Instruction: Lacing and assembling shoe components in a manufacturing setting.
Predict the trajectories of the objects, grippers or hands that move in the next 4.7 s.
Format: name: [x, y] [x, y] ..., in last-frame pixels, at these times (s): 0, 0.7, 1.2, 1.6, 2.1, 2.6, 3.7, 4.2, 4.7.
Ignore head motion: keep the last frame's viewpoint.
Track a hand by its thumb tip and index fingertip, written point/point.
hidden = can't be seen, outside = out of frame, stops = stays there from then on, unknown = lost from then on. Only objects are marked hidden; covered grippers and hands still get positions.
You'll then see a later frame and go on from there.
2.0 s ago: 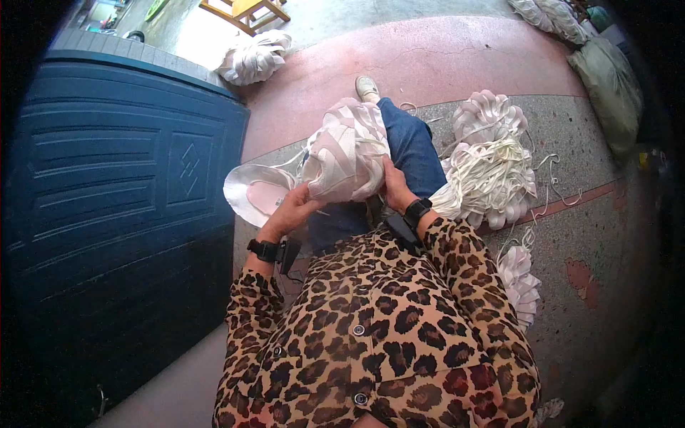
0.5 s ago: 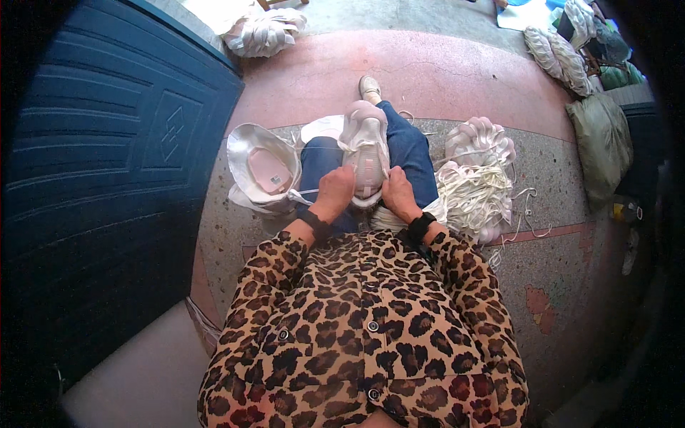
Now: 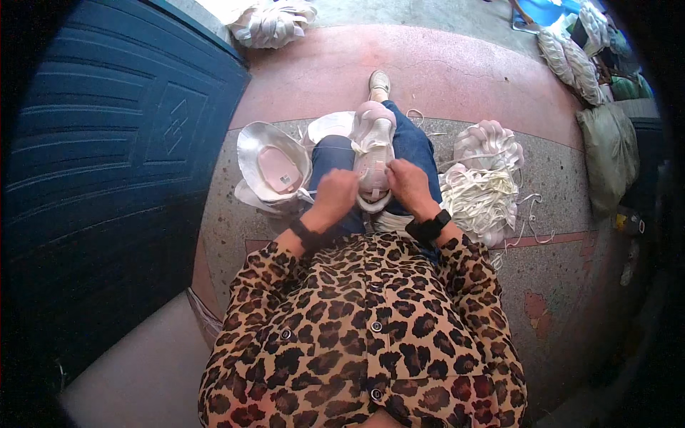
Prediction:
pink and white shoe upper: [374, 156] [377, 155] [380, 156] [382, 157] [385, 154] [383, 157] [370, 186] stops
flat cream shoelace: [372, 154] [373, 147] [373, 134] [372, 135] [383, 138] [373, 147] [271, 59] [421, 174] [519, 87]
left hand: [356, 182]/[353, 178] [358, 154]/[356, 152] [365, 133]/[355, 134] [368, 132]/[355, 132] [380, 137]/[377, 141] [357, 150]/[362, 157] unknown
right hand: [389, 173]/[392, 171] [379, 159]/[389, 161] [383, 143]/[390, 145] [384, 140]/[384, 138] [384, 139]/[386, 139] [391, 136]/[393, 134] [302, 88]/[311, 109] unknown

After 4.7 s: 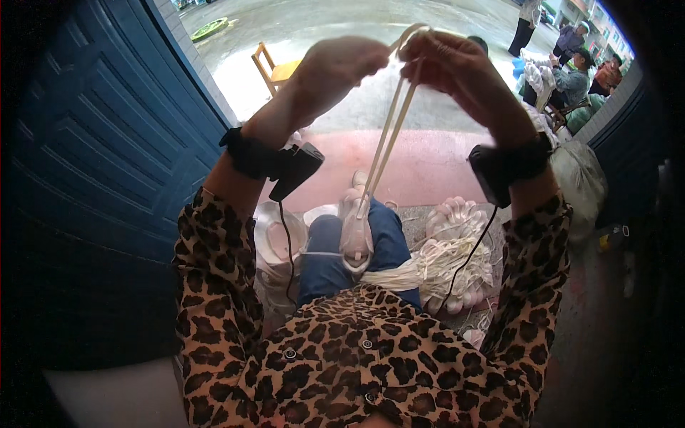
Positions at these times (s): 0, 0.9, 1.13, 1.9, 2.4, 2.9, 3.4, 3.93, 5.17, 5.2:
flat cream shoelace: [394, 118] [410, 131] [415, 135] [392, 63] [393, 75] [411, 177] [366, 216] [362, 219] [352, 223] [354, 223]
left hand: [384, 63]/[386, 58] [350, 40]/[364, 55] [236, 2]/outside outside outside [180, 51]/[176, 63] [294, 209]/[296, 212] [357, 223]/[360, 228] [347, 225]/[347, 224] [349, 226]/[348, 226]
right hand: [431, 44]/[405, 52] [427, 38]/[409, 44] [436, 39]/[417, 40] outside outside [553, 66]/[546, 58] [410, 213]/[408, 211] [369, 227]/[368, 226] [357, 233]/[361, 231] [357, 233]/[360, 231]

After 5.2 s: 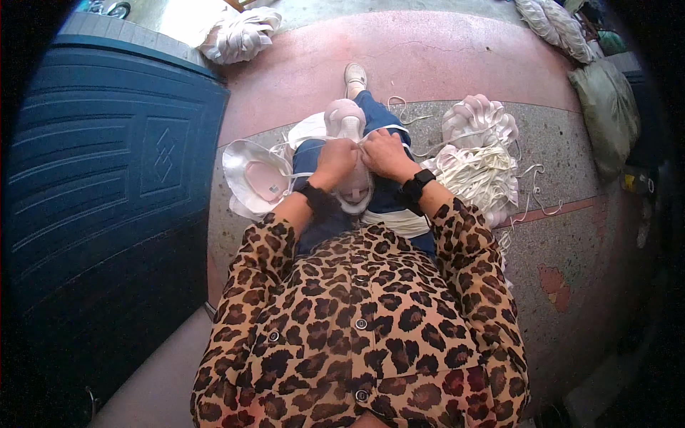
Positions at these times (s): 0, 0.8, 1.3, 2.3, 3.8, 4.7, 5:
flat cream shoelace: [361, 143] [367, 147] [388, 153] [374, 176] [357, 144] [361, 159] [362, 164]
left hand: [355, 148]/[355, 147] [325, 155]/[330, 152] [341, 146]/[342, 149] [364, 130]/[359, 132] [351, 153]/[342, 151] [360, 181]/[369, 171] [409, 214]/[416, 210]
right hand: [366, 156]/[370, 152] [397, 178]/[393, 174] [470, 140]/[466, 144] [382, 193]/[392, 198] [360, 149]/[363, 155] [380, 190]/[381, 193] [407, 156]/[401, 161]

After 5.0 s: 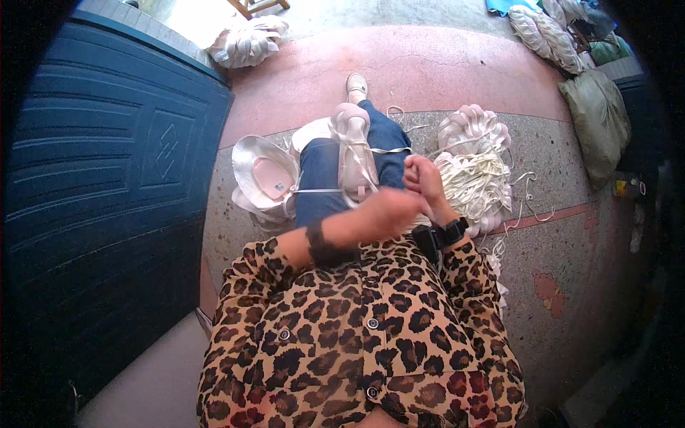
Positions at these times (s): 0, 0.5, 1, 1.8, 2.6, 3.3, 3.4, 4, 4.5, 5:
flat cream shoelace: [367, 168] [362, 160] [357, 164] [464, 140] [493, 113] [474, 83] [472, 84] [365, 143] [357, 147] [352, 147]
left hand: [415, 217]/[421, 213] [365, 163]/[366, 168] [344, 143]/[342, 136] [356, 136]/[361, 132] [362, 135]/[363, 134] [354, 125]/[358, 122] [353, 126]/[359, 123] [113, 127]/[112, 134] [333, 152]/[335, 163] [330, 161]/[332, 165]
right hand: [410, 161]/[404, 166] [367, 157]/[356, 158] [384, 162]/[373, 166] unknown

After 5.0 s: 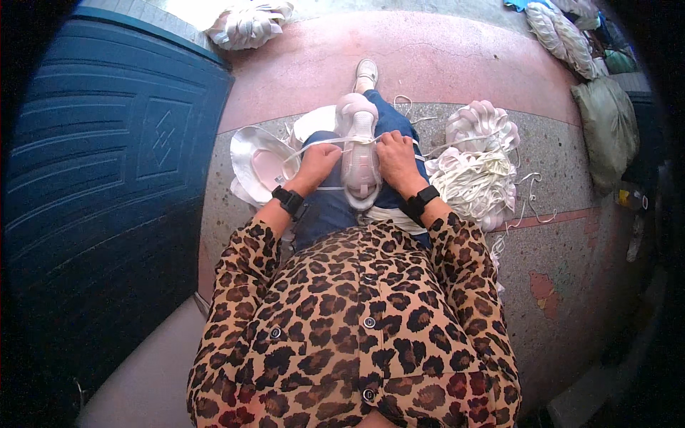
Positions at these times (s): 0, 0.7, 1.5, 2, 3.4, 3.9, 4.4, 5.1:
flat cream shoelace: [361, 140] [362, 141] [364, 141] [378, 130] [353, 136] [422, 122] [421, 115] [360, 141]
left hand: [339, 153]/[341, 156] [348, 146]/[343, 149] [350, 155]/[349, 149] [365, 128]/[358, 126] [327, 143]/[327, 140] [337, 136]/[335, 136] [347, 90]/[358, 95] [333, 143]/[333, 151]
right hand: [380, 155]/[381, 153] [380, 153]/[381, 153] [380, 156]/[385, 152] [375, 157]/[376, 154] [358, 149]/[354, 151] [636, 97]/[633, 124] unknown

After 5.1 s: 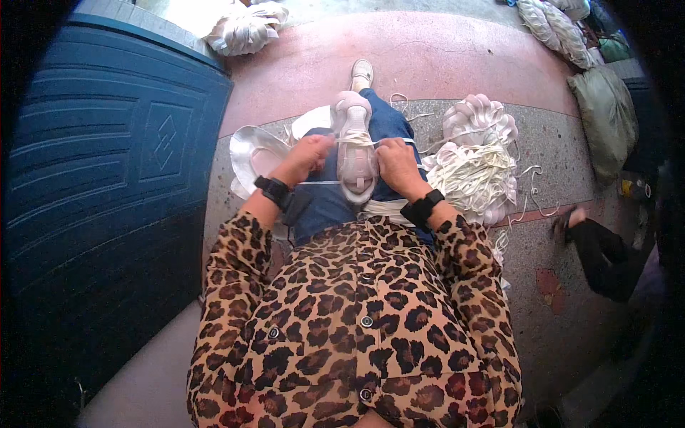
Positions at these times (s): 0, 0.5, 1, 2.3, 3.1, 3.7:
flat cream shoelace: [359, 140] [358, 139] [359, 139] [374, 124] [360, 144] [372, 135]
left hand: [332, 142]/[332, 150] [335, 154]/[333, 159] [340, 152]/[335, 155] [364, 128]/[359, 119] [344, 140]/[345, 136] [342, 133]/[344, 126]
right hand: [380, 158]/[380, 157] [377, 155]/[378, 152] [378, 151]/[382, 149] [371, 155]/[370, 153] [371, 141]/[377, 150] [460, 89]/[459, 100]

